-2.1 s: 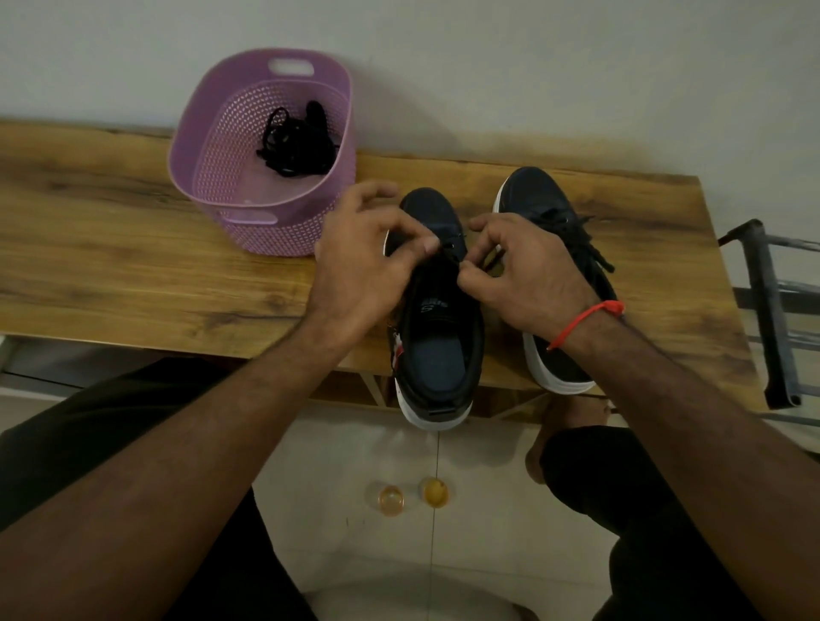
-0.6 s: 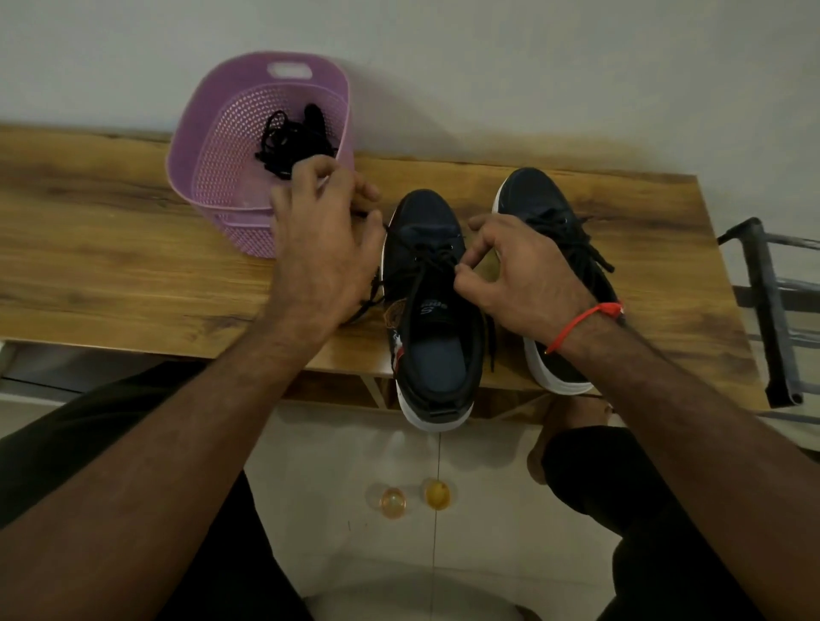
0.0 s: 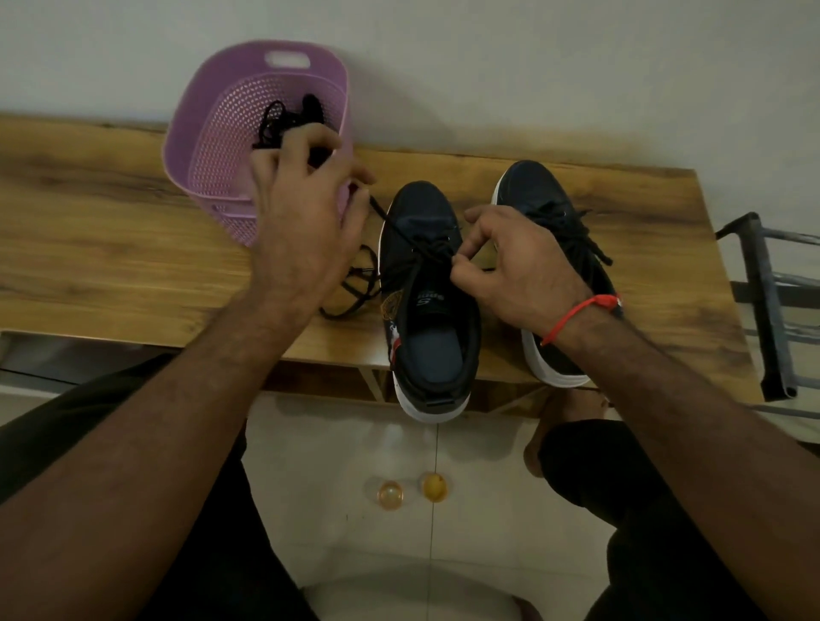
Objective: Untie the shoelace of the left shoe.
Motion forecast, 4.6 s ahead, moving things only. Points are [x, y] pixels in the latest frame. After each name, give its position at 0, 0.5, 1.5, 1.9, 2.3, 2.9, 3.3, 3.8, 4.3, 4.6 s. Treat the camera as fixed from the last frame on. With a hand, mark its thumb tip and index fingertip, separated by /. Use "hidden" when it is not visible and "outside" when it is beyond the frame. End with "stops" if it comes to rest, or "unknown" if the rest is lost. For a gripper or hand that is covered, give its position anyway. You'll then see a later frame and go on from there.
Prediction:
black shoelace: [391, 230] [436, 253] [413, 248] [434, 246] [437, 241] [413, 248] [418, 248] [452, 241] [471, 227] [424, 244]
left hand: [371, 189]/[362, 171] [426, 248]/[413, 241] [407, 262]/[390, 206] [406, 263]/[392, 210] [407, 263]/[392, 212] stops
right hand: [455, 260]/[464, 256] [451, 260]/[461, 255] [415, 275]/[420, 260] [461, 232]/[468, 218] [462, 217]/[470, 219] [421, 259]/[434, 252] [426, 261]/[436, 236] [473, 216]/[482, 201] [519, 185]/[523, 182] [431, 261]/[443, 205]

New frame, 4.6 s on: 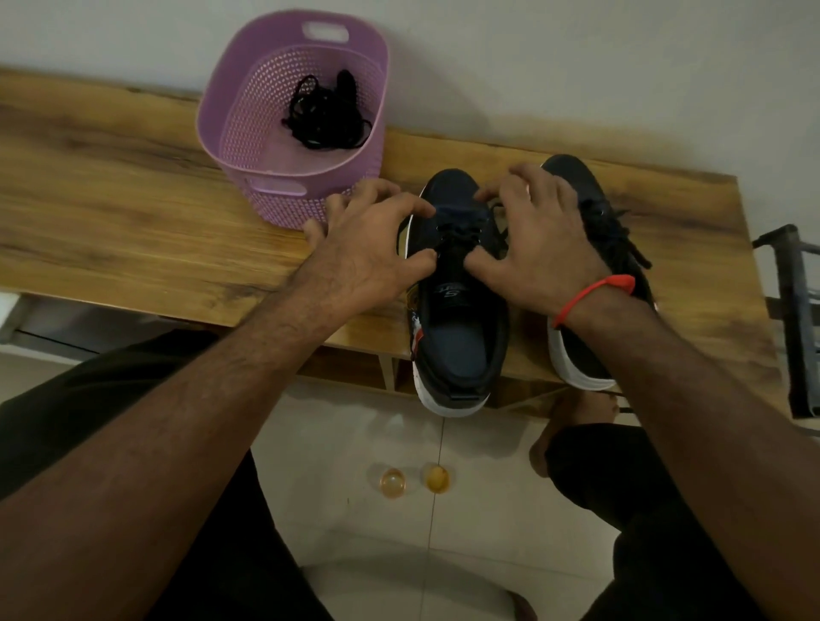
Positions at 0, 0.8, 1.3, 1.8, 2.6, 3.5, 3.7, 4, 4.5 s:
black shoelace: [459, 234] [494, 235] [496, 229] [473, 236] [485, 238] [487, 237] [448, 242] [468, 238] [453, 226]
black sneaker with white sole: [456, 294] [467, 296] stops
left hand: [435, 255]/[433, 201] [472, 255]/[475, 222] [487, 253]/[472, 233] [464, 233]/[463, 198] [482, 253]/[480, 214] [473, 229]/[461, 225] [430, 194]/[418, 190] [457, 219]/[453, 191] [434, 186]/[426, 182]
right hand: [465, 252]/[481, 194] [496, 247]/[510, 242] [505, 247]/[519, 243] [503, 252]/[517, 248] [504, 250]/[518, 246] [497, 256]/[514, 252] stops

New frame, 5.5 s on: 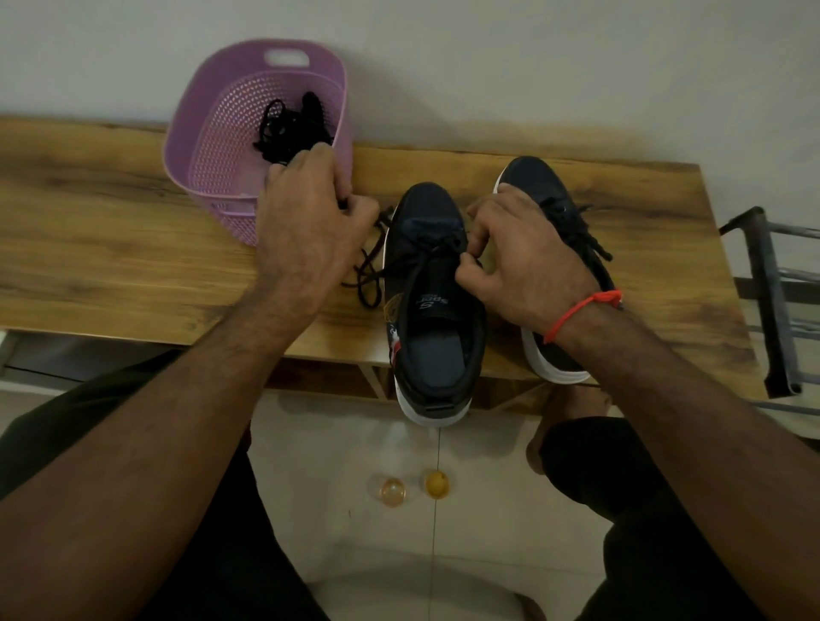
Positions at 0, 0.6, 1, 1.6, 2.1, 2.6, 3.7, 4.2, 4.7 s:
black shoelace: [378, 253] [430, 246] [436, 251] [423, 248] [439, 244] [424, 249] [462, 226] [450, 232] [410, 246]
left hand: [355, 192]/[341, 191] [416, 225]/[408, 228] [437, 257]/[421, 236] [419, 263]/[413, 229] [419, 266]/[412, 220] stops
right hand: [463, 259]/[476, 254] [462, 260]/[474, 256] [458, 260]/[448, 237] [423, 280]/[429, 262] [439, 253]/[443, 228] [435, 269]/[440, 250] [496, 207]/[513, 193] [488, 202]/[501, 212] [429, 265]/[441, 255]

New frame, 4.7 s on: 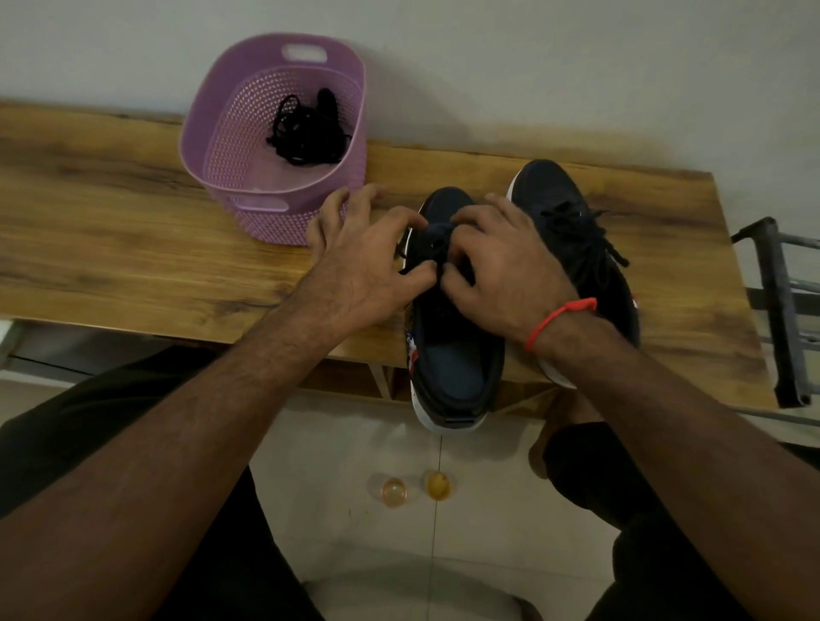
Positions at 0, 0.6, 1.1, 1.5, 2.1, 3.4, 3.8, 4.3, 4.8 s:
black shoelace: [436, 246] [466, 243] [466, 243] [501, 226] [455, 245] [481, 252] [450, 228] [471, 249] [477, 255]
left hand: [433, 266]/[424, 218] [428, 267]/[425, 217] [417, 272]/[448, 222] [479, 264]/[473, 242] [413, 223]/[416, 195] [478, 256]/[465, 240] [398, 176]/[387, 157] [466, 222]/[442, 218] [475, 259]/[457, 245]
right hand: [446, 265]/[457, 256] [459, 275]/[465, 203] [494, 253]/[509, 253] [489, 252]/[506, 253] [493, 260]/[512, 262] [487, 269]/[503, 267] [488, 266]/[504, 267] [486, 269]/[501, 270] [485, 273]/[501, 272]

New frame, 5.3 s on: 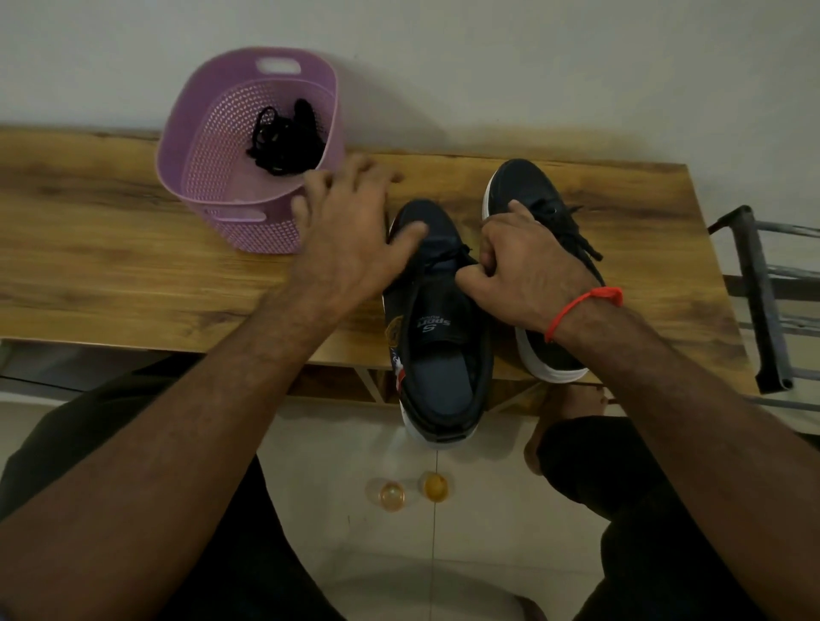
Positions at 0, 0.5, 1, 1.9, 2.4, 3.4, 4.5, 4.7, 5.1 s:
black shoelace: [438, 260] [438, 260] [409, 271] [461, 238] [467, 228] [461, 225] [462, 239] [462, 239] [457, 246]
left hand: [426, 226]/[400, 174] [400, 277]/[387, 195] [409, 275]/[403, 196] [409, 276]/[398, 195] [408, 277]/[398, 196] [410, 275]/[399, 195] [402, 275]/[399, 197] [405, 268]/[424, 216] [452, 265]/[453, 243]
right hand: [466, 271]/[487, 269] [477, 282]/[434, 236] [419, 273]/[423, 263] [488, 209]/[499, 181] [522, 186]/[531, 185] [485, 182]/[486, 190] [481, 188]/[527, 152] [438, 263]/[461, 206] [467, 260]/[469, 224]

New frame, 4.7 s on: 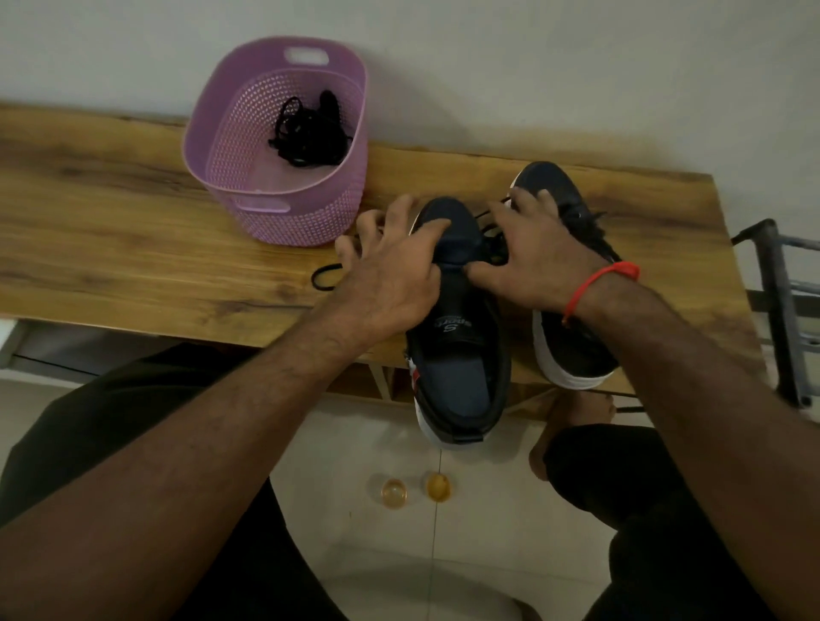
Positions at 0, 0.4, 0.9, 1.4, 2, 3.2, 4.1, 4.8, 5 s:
black shoelace: [487, 237] [483, 247] [458, 204] [360, 261] [356, 262] [346, 264] [463, 209] [472, 224] [449, 186]
left hand: [427, 266]/[449, 215] [474, 265]/[475, 243] [424, 173]/[428, 177] [492, 257]/[486, 247] [490, 255]/[489, 238] [474, 225]/[466, 186] [444, 173]/[436, 179] [468, 210]/[459, 210] [432, 167]/[422, 169]
right hand: [461, 263]/[486, 206] [491, 261]/[494, 224] [504, 263]/[510, 249] [499, 260]/[506, 248] [497, 260]/[503, 250] [497, 262]/[508, 250] stops

